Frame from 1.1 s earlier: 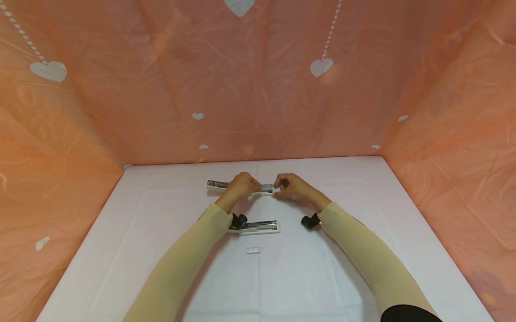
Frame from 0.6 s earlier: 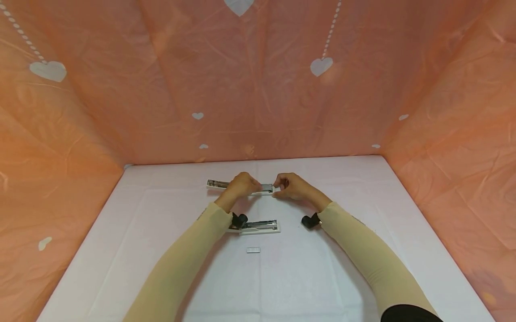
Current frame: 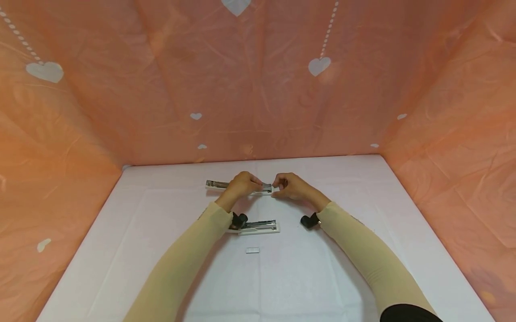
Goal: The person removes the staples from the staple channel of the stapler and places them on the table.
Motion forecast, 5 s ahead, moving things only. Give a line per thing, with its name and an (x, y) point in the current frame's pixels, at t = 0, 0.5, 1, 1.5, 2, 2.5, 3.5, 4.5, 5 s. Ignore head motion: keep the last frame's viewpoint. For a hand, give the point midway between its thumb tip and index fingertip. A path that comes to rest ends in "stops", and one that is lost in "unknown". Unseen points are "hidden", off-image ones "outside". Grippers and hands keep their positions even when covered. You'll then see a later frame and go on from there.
silver strip of staples: (266, 186) (266, 184) (265, 184) (264, 183) (262, 184) (255, 185) (256, 199) (254, 204) (252, 205)
left hand: (260, 187) (261, 184) (264, 183) (262, 183) (258, 182) (252, 185) (250, 197) (249, 203) (245, 204)

